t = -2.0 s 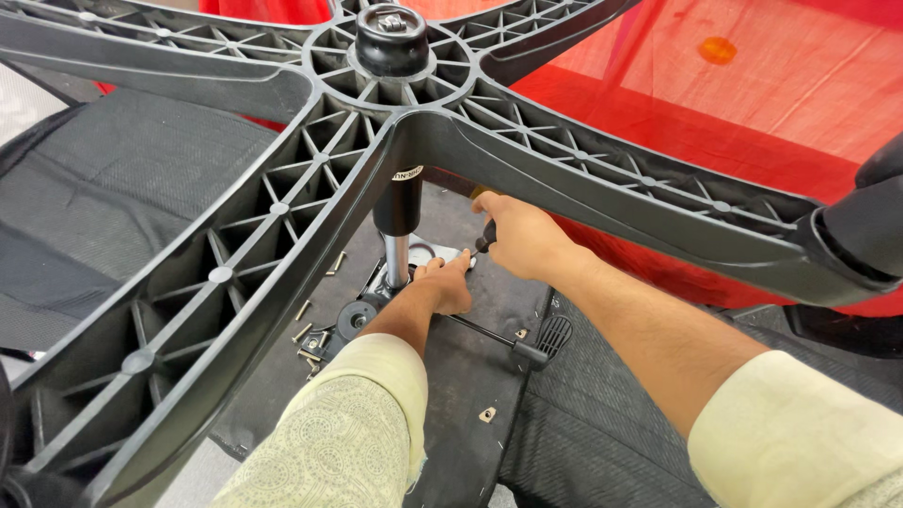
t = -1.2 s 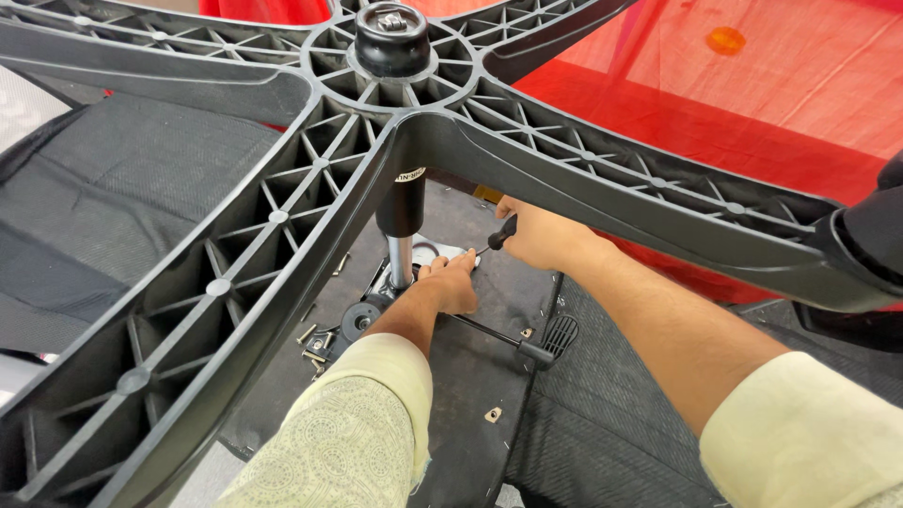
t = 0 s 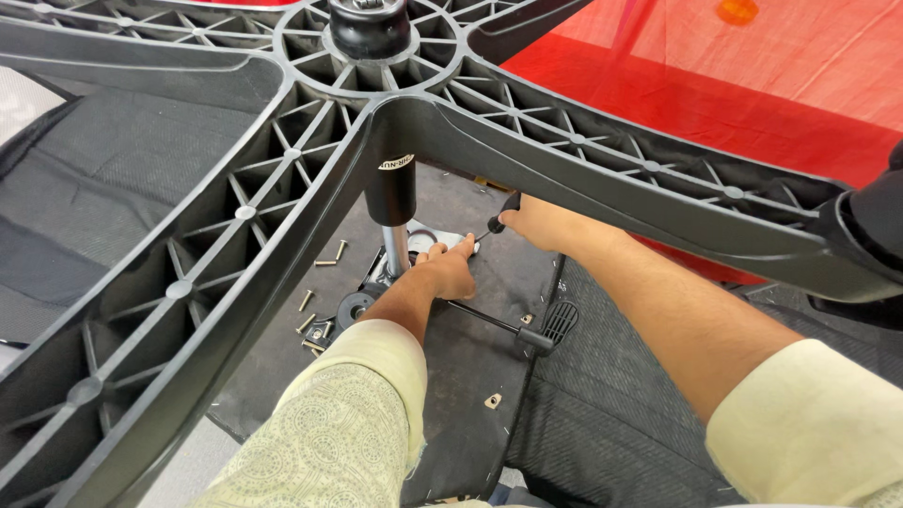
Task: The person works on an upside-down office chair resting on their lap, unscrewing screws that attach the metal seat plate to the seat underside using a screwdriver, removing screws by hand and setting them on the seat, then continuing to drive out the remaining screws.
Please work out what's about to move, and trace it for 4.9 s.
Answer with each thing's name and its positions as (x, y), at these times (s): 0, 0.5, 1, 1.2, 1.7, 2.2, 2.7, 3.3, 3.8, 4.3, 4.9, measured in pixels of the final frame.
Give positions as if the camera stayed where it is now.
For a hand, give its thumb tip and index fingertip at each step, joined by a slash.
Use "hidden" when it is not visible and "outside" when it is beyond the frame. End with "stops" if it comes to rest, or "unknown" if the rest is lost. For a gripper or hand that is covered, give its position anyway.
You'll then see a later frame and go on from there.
right hand: (505, 219)/(527, 199) (503, 226)/(520, 204) (486, 221)/(495, 185) (500, 238)/(488, 193) (501, 233)/(511, 210) (498, 213)/(509, 185) (483, 226)/(504, 185) (489, 228)/(509, 183) (501, 227)/(500, 194) (512, 230)/(514, 209) (505, 239)/(513, 221)

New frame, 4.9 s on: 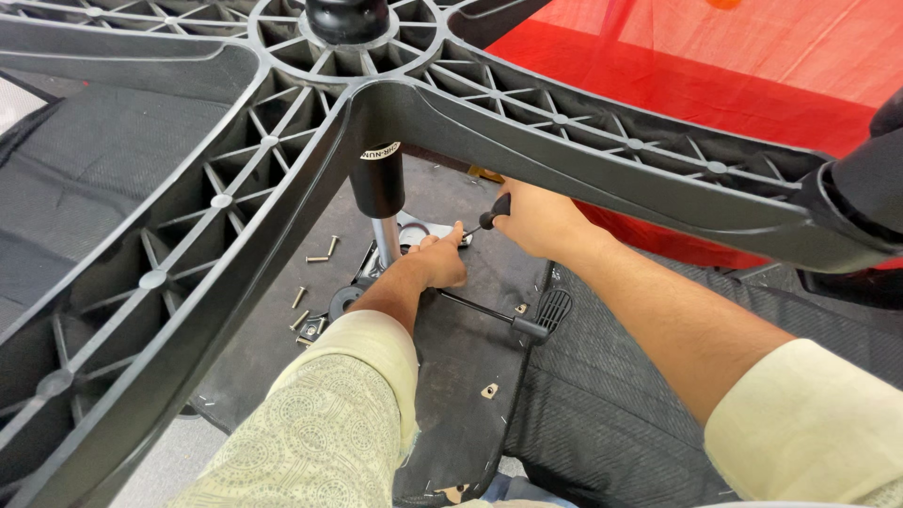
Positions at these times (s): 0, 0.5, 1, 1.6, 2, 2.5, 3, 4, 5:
black-handled screwdriver: (488, 219) (485, 219) (485, 218) (488, 220) (485, 212) (485, 189) (481, 185) (476, 191) (477, 191)
left hand: (453, 285)/(459, 221) (451, 285)/(459, 222) (453, 284)/(459, 222) (460, 247)/(463, 212) (474, 215)/(492, 188) (491, 216)/(482, 196) (486, 219)/(478, 195) (478, 216)/(474, 197) (482, 216)/(483, 195)
right hand: (498, 228)/(506, 210) (484, 208)/(490, 166) (482, 201)/(498, 179) (487, 202)/(499, 186) (498, 226)/(479, 203) (476, 205)/(482, 169) (470, 201)/(479, 184) (482, 205)/(472, 178) (482, 201)/(466, 176)

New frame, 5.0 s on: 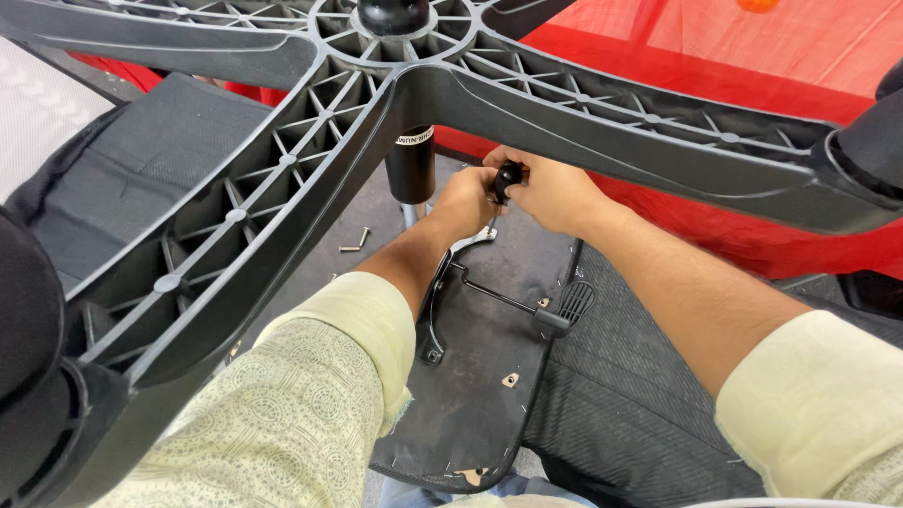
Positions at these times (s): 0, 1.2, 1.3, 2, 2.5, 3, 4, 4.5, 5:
black-handled screwdriver: (502, 185) (507, 190) (508, 192) (509, 189) (512, 188) (518, 195) (514, 214) stops
left hand: (506, 210)/(508, 191) (504, 220)/(507, 201) (504, 219)/(509, 200) (504, 217)/(508, 199) (502, 210)/(511, 198) (508, 218)/(514, 203) (471, 255)/(478, 234) stops
right hand: (506, 192)/(492, 169) (505, 201)/(501, 181) (510, 203)/(501, 181) (514, 198)/(497, 163) (511, 200)/(507, 177) (506, 207)/(517, 194) (509, 209)/(529, 177) (500, 210)/(520, 162) (521, 224)/(512, 196)

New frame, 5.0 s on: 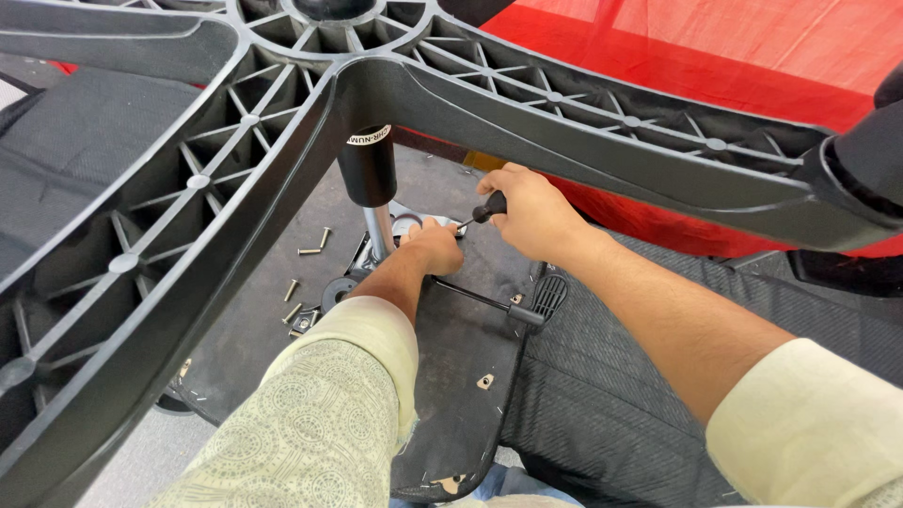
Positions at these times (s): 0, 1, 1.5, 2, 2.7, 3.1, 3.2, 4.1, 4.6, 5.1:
right hand: (495, 223)/(485, 193) (478, 202)/(497, 200) (479, 219)/(489, 169) (488, 222)/(479, 179) (493, 221)/(482, 178) (478, 211)/(488, 202) (479, 216)/(482, 196) (496, 222)/(481, 175) (498, 224)/(487, 187) (482, 199)/(490, 179)

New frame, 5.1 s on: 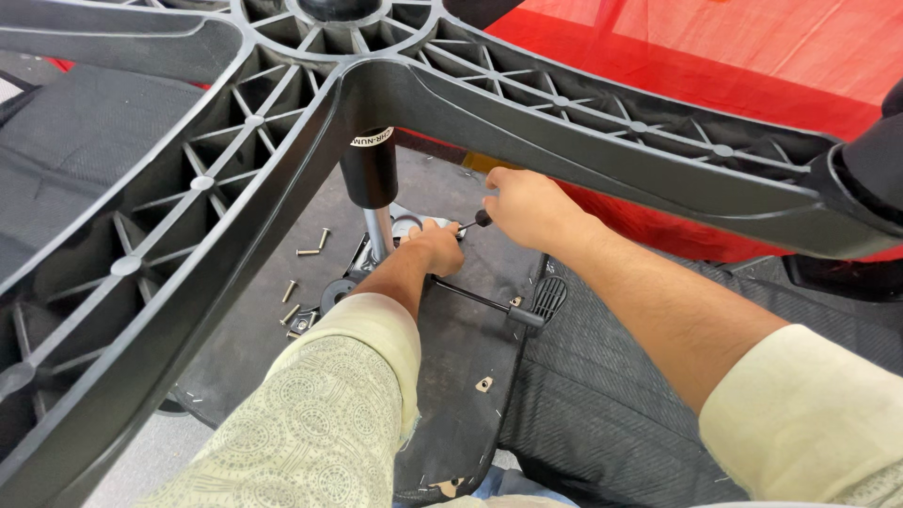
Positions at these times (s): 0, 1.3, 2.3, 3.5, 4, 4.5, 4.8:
right hand: (481, 201)/(489, 181) (479, 224)/(493, 183) (490, 226)/(478, 173) (473, 209)/(502, 181) (494, 220)/(487, 169) (495, 225)/(481, 181) (470, 219)/(489, 186)

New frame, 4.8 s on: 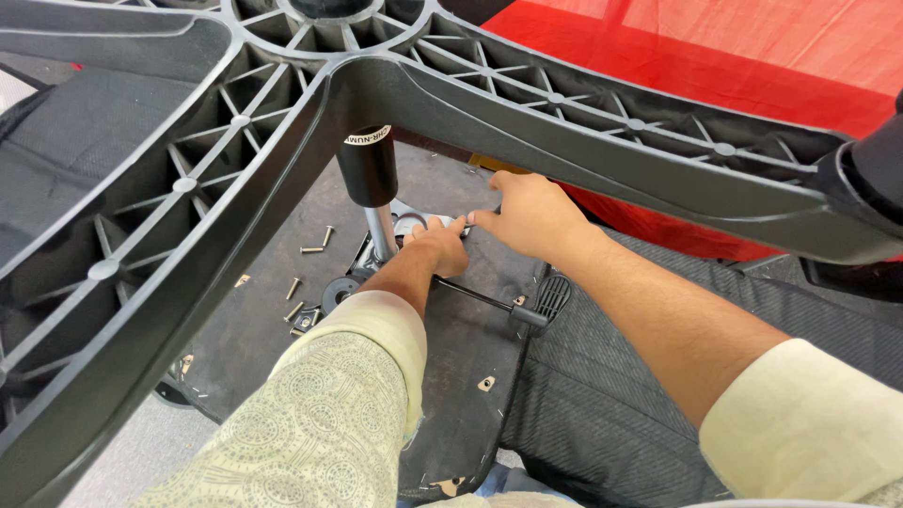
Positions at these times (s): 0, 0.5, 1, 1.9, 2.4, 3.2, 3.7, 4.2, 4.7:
black-handled screwdriver: (490, 213) (487, 213) (489, 218) (491, 215) (498, 223) (517, 234) (511, 230) (511, 245) (513, 248)
left hand: (451, 262)/(461, 215) (453, 257)/(457, 225) (447, 265)/(456, 230) (454, 259)/(456, 227) (455, 262)/(458, 227) (453, 257)/(458, 230) (456, 239)/(451, 248) (452, 221)/(455, 219) (454, 226)/(450, 221)
right hand: (477, 218)/(497, 185) (483, 223)/(480, 174) (490, 219)/(496, 183) (508, 228)/(490, 184) (508, 233)/(502, 198) (532, 233)/(538, 222) (521, 227)/(532, 224) (528, 240)/(527, 245) (530, 244)/(529, 249)

